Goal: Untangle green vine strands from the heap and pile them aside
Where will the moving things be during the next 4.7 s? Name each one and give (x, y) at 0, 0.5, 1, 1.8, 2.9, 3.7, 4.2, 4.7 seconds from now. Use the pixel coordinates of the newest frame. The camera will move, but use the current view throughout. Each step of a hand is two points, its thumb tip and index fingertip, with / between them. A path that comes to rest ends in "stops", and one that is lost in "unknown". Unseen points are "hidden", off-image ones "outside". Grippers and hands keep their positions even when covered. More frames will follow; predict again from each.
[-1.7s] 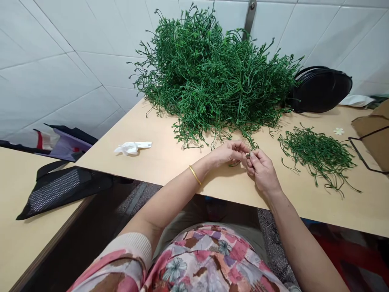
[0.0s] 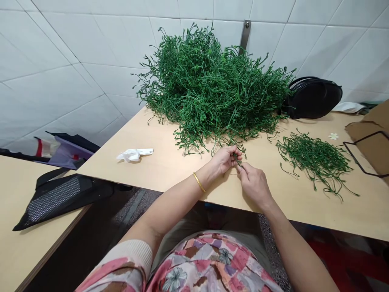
long green vine strand: (238, 159) (239, 152) (240, 160) (242, 160) (248, 172) (246, 172) (243, 168) (238, 162)
green vine sprig: (240, 165) (295, 154) hidden hidden hidden hidden hidden hidden
left hand: (237, 146)/(237, 151) (237, 148)/(237, 155) (236, 159)/(237, 165) (240, 170)/(240, 173) (247, 171)/(243, 179) (242, 169)/(235, 175) (241, 170)/(233, 173) (235, 166)/(231, 169)
right hand: (238, 169)/(237, 177) (287, 154)/(290, 153) (259, 165)/(251, 165) (242, 174)/(239, 173) (256, 183)/(261, 193) (301, 170)/(291, 164) (284, 158)/(276, 155) (241, 177)/(235, 173)

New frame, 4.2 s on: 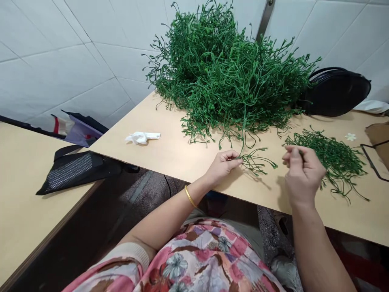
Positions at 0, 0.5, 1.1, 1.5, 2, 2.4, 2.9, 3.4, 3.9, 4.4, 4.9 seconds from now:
long green vine strand: (249, 159) (245, 152) (245, 157) (246, 153) (246, 158) (244, 150) (240, 149) (245, 150) (244, 151) (247, 161) (242, 159)
green vine sprig: hidden (247, 165) (247, 178) (246, 164) (242, 165) (325, 148) hidden hidden hidden hidden hidden
left hand: (246, 161)/(238, 163) (241, 156)/(236, 160) (247, 164)/(240, 165) (246, 158)/(237, 162) (243, 155)/(236, 160) (242, 151)/(234, 157) (243, 156)/(237, 159) (248, 155)/(240, 162) (247, 155)/(239, 160) (243, 160)/(238, 160) (241, 161)/(238, 158)
right hand: (295, 152)/(286, 148) (246, 168)/(239, 164) (239, 162)/(242, 168) (240, 165)/(237, 170) (236, 173)/(239, 184) (308, 150)/(309, 150) (249, 162)/(241, 152) (250, 164)/(243, 154) (239, 169)/(241, 154) (272, 154)/(264, 156) (247, 161)/(242, 159)

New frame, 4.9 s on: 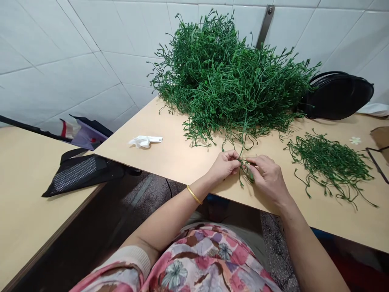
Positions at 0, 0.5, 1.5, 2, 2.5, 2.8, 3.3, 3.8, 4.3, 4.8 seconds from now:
long green vine strand: (243, 163) (241, 164) (240, 162) (241, 163) (241, 160) (245, 162) (243, 158) (244, 156) (243, 156) (245, 154)
green vine sprig: hidden hidden hidden hidden hidden (249, 169) (253, 171) (255, 167) (251, 160) (255, 159)
left hand: (241, 165)/(239, 162) (245, 161)/(242, 163) (246, 161)/(244, 164) (244, 157)/(239, 166) (243, 152)/(238, 162) (244, 154)/(239, 165) (243, 166)/(250, 166) (244, 163)/(248, 165) (241, 163)/(239, 167) (245, 158)/(240, 164)
right hand: (248, 165)/(243, 163) (245, 167)/(240, 167) (241, 166)/(237, 158) (243, 164)/(238, 166) (260, 187)/(259, 201) (276, 160)/(272, 164) (246, 161)/(245, 165) (243, 161)/(249, 163) (246, 162)/(245, 159) (248, 157)/(248, 162)

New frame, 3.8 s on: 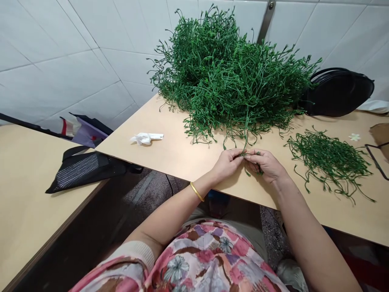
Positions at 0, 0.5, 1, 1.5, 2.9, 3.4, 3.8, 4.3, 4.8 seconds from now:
long green vine strand: (244, 152) (244, 153) (246, 150) (245, 153) (240, 146) (251, 147) (255, 142) (249, 142) (246, 142)
green vine sprig: (255, 163) (251, 156) (256, 155) (254, 161) hidden hidden hidden hidden hidden
left hand: (244, 159)/(248, 161) (242, 159)/(240, 163) (246, 155)/(241, 160) (245, 160)/(240, 164) (243, 151)/(238, 160) (254, 165)/(244, 173) (259, 128)/(252, 132) (257, 132)/(251, 135) (253, 134)/(248, 138)
right hand: (244, 157)/(250, 159) (247, 158)/(245, 156) (249, 153)/(249, 158) (248, 158)/(247, 163) (319, 147)/(328, 140) (255, 130)/(252, 133) (257, 132)/(256, 136) (257, 133)/(254, 138) (259, 132)/(254, 130)

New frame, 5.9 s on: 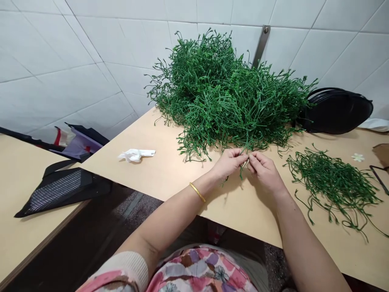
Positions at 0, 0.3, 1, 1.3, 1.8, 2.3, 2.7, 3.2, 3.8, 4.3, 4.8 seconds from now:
long green vine strand: (241, 166) (233, 170) (238, 178) (233, 178) (228, 175) (234, 174) (234, 179) (244, 178) (238, 183) (240, 187) (230, 175)
green vine sprig: (246, 164) (248, 167) (243, 170) (236, 189) hidden hidden hidden hidden hidden hidden hidden
left hand: (254, 156)/(243, 162) (250, 160)/(243, 165) (254, 157)/(249, 161) (241, 151)/(239, 157) (251, 154)/(248, 156) (253, 158)/(248, 162) (255, 159)/(248, 164) (254, 152)/(253, 155) (252, 157)/(247, 160) (245, 152)/(242, 155) (252, 157)/(249, 159)
right hand: (249, 155)/(248, 163) (250, 159)/(250, 166) (246, 160)/(245, 168) (233, 173)/(235, 184) (314, 167)/(315, 166) (255, 157)/(249, 152) (254, 157)/(251, 165) (250, 162)/(247, 156) (247, 165)/(243, 167) (275, 173)/(275, 176) (263, 157)/(255, 147)

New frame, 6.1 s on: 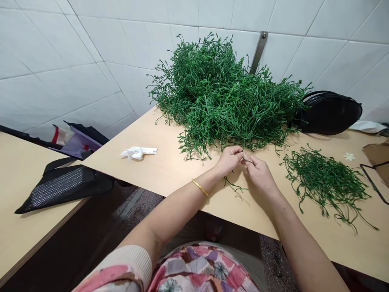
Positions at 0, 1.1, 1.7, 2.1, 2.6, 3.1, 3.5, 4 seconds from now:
long green vine strand: (232, 181) (234, 180) (236, 184) (232, 184) (246, 182) (246, 173) (238, 172) (247, 182)
green vine sprig: hidden (250, 165) (252, 166) (244, 165) (257, 172) (255, 164) (295, 155) hidden
left hand: (247, 154)/(243, 159) (249, 155)/(244, 160) (249, 157)/(248, 159) (249, 156)/(244, 159) (257, 163)/(248, 167) (253, 153)/(254, 155) (248, 150)/(247, 155) (245, 152)/(245, 151)
right hand: (243, 157)/(243, 165) (246, 159)/(244, 161) (246, 155)/(246, 160) (240, 159)/(246, 168) (261, 171)/(260, 173) (256, 160)/(252, 162) (292, 153)/(292, 157) (281, 169)/(276, 168)

